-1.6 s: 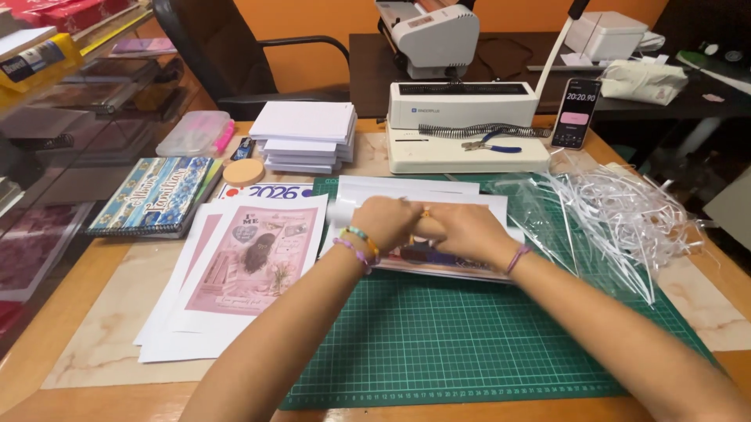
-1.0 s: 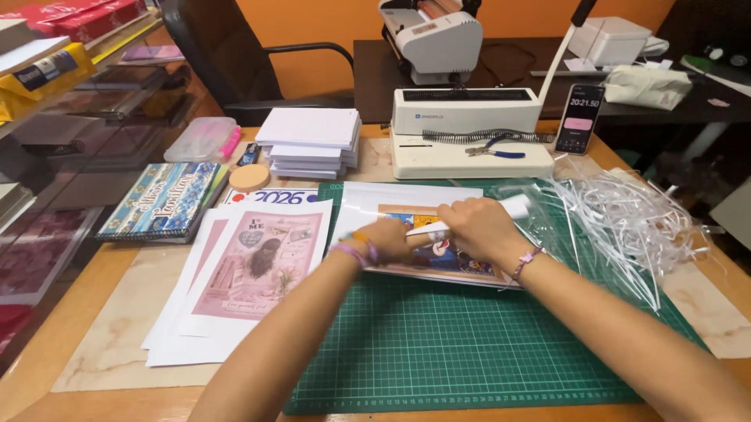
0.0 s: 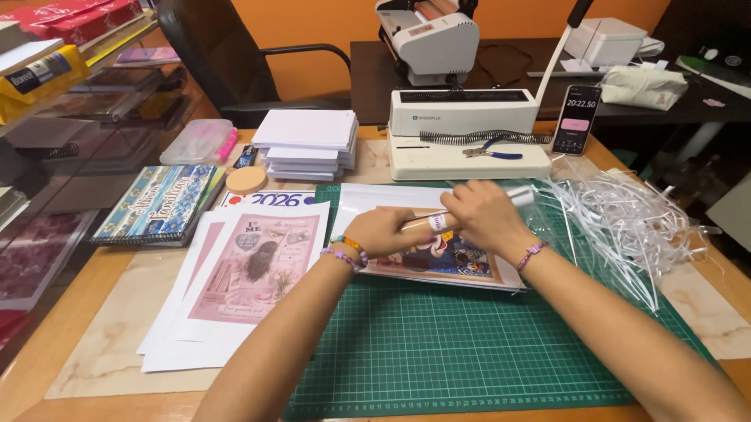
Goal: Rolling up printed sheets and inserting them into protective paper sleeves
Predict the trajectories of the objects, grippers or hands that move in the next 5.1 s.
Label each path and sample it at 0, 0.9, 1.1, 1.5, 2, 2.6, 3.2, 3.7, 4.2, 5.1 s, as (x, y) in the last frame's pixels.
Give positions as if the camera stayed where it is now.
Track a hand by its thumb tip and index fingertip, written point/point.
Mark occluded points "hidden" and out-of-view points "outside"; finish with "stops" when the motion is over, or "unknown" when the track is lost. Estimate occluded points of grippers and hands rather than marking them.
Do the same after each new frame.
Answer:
tan printed sheet with name label: (437, 222) (455, 175) (418, 171) (332, 270) (240, 285) stops
Mickey Mouse printed sheet: (441, 252) (441, 252) (441, 252) (441, 252) (411, 251) (411, 245) (423, 142) (413, 247) (416, 246) (418, 244)
left hand: (431, 239)/(411, 233) (441, 212)/(439, 184) (450, 212)/(453, 182) (371, 242)/(365, 222) (301, 270)/(294, 247) (389, 241)/(393, 239) (459, 260)/(464, 216) (389, 281)/(398, 277) (393, 255)/(394, 254) (407, 265)/(404, 248)
right hand: (458, 217)/(445, 200) (462, 174)/(437, 174) (455, 166)/(441, 160) (374, 240)/(375, 219) (397, 278)/(386, 271) (425, 228)/(432, 226) (482, 174)/(477, 147) (440, 292)/(427, 282) (441, 252)/(444, 260) (429, 264)/(425, 246)

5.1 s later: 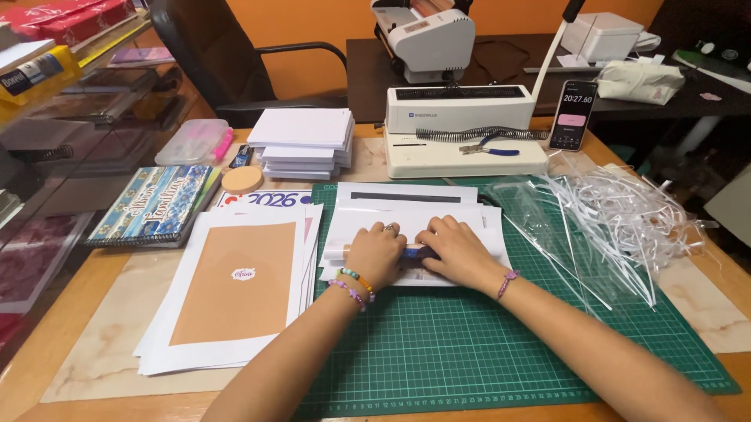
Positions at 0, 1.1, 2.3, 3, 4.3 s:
Mickey Mouse printed sheet: (413, 244) (412, 244) (419, 231) stops
left hand: (404, 265)/(401, 247) (400, 261)/(411, 229) (401, 250)/(407, 217) (416, 269)/(413, 227) (390, 230)/(394, 224)
right hand: (426, 263)/(422, 245) (430, 262)/(407, 232) (431, 249)/(424, 219) (434, 255)/(429, 222) (448, 241)/(442, 227)

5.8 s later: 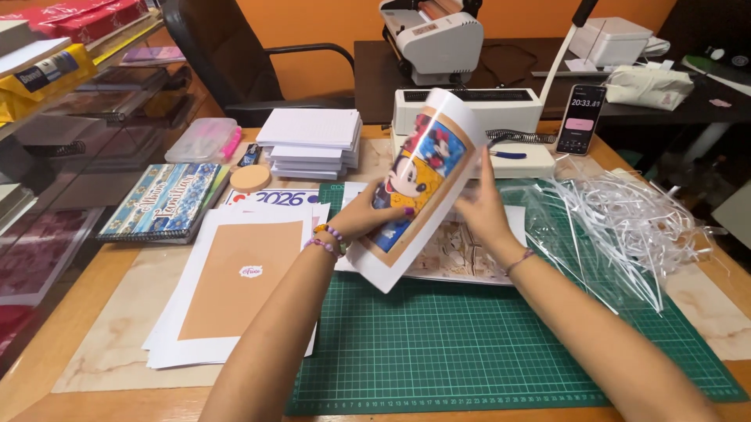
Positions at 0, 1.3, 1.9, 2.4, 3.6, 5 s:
Mickey Mouse printed sheet: (417, 185) (299, 246) (260, 276) (250, 275) stops
beige Snoopy printed sheet with name label: (452, 246) (452, 246) (452, 246) (451, 238) (456, 228) (439, 240)
left hand: (422, 215)/(398, 183) (265, 220)/(237, 203) (275, 245)/(254, 224) (416, 263)/(416, 260) (416, 239)/(433, 224) (429, 253)/(426, 245)
right hand: (444, 202)/(486, 147) (346, 241)/(356, 197) (411, 292)/(400, 261) (424, 264)/(415, 265) (437, 249)/(429, 237) (446, 275)/(439, 251)

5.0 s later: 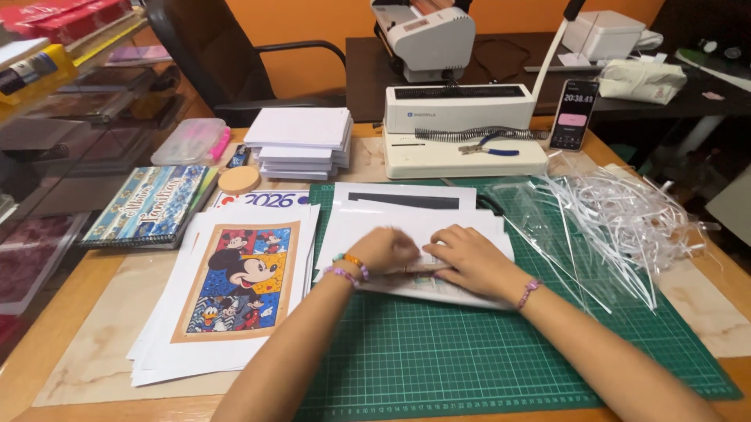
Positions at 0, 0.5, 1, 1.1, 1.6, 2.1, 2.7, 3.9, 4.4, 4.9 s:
beige Snoopy printed sheet with name label: (422, 249) (422, 248) (418, 250) (422, 247) (421, 243) (420, 237) (423, 238) (413, 235) (425, 227) (421, 226)
left hand: (419, 256)/(417, 247) (409, 267)/(403, 250) (411, 275)/(408, 263) (404, 264)/(408, 243) (409, 258)/(409, 238) (412, 260)/(405, 235) (417, 261)/(417, 215) (417, 273)/(407, 243) (407, 258)/(410, 230) (388, 225)/(395, 219)
right hand: (437, 277)/(430, 254) (432, 262)/(423, 245) (442, 267)/(414, 237) (437, 266)/(416, 234) (437, 263)/(418, 232) (439, 252)/(423, 226) (432, 266)/(410, 214) (438, 259)/(414, 213) (445, 239)/(427, 208) (451, 248)/(431, 225)

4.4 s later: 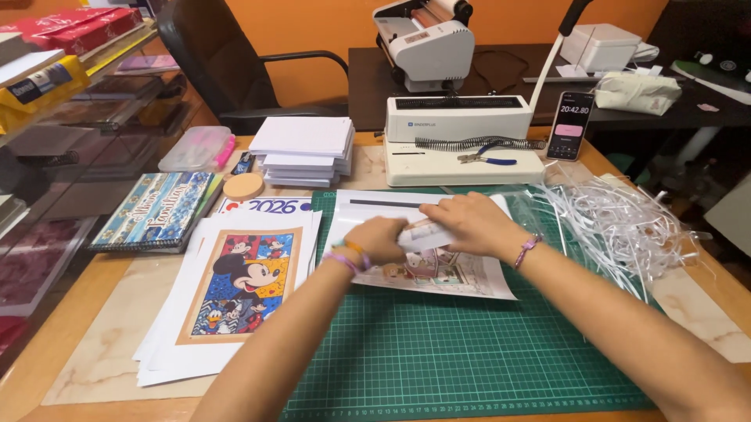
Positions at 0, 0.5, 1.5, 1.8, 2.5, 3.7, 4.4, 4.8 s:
beige Snoopy printed sheet with name label: (425, 233) (421, 232) (424, 233) (431, 234) (419, 213) (407, 216) (276, 277) (251, 282)
left hand: (408, 263)/(411, 236) (389, 230)/(396, 225) (405, 230)/(405, 226) (393, 220)/(394, 217) (389, 257)/(385, 216) (359, 184)/(353, 183) (233, 252)/(226, 222) (282, 260)/(269, 241)
right hand: (444, 245)/(427, 215) (450, 253)/(431, 231) (446, 263)/(431, 254) (462, 264)/(459, 258) (462, 207)/(448, 174) (433, 192)/(435, 181) (353, 246)/(348, 206) (401, 298)/(388, 269)

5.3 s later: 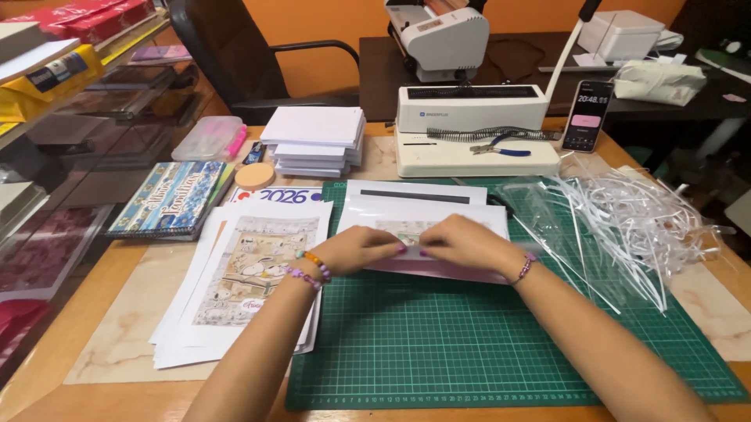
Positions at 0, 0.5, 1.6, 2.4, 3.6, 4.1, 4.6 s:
Snoopy printed sheet with pink and green panels: (425, 238) (434, 152) (424, 242) (429, 241) (432, 253) (435, 238) (443, 235)
left hand: (405, 248)/(405, 246) (403, 202)/(417, 190) (399, 268)/(399, 271) (423, 266)/(427, 244) (425, 282)/(432, 254) (417, 237)/(426, 222) (424, 237)/(427, 225)
right hand: (425, 253)/(418, 252) (459, 159)/(477, 141) (452, 263)/(444, 265) (447, 273)/(438, 240) (452, 276)/(428, 236) (441, 264)/(430, 227) (444, 273)/(433, 242)

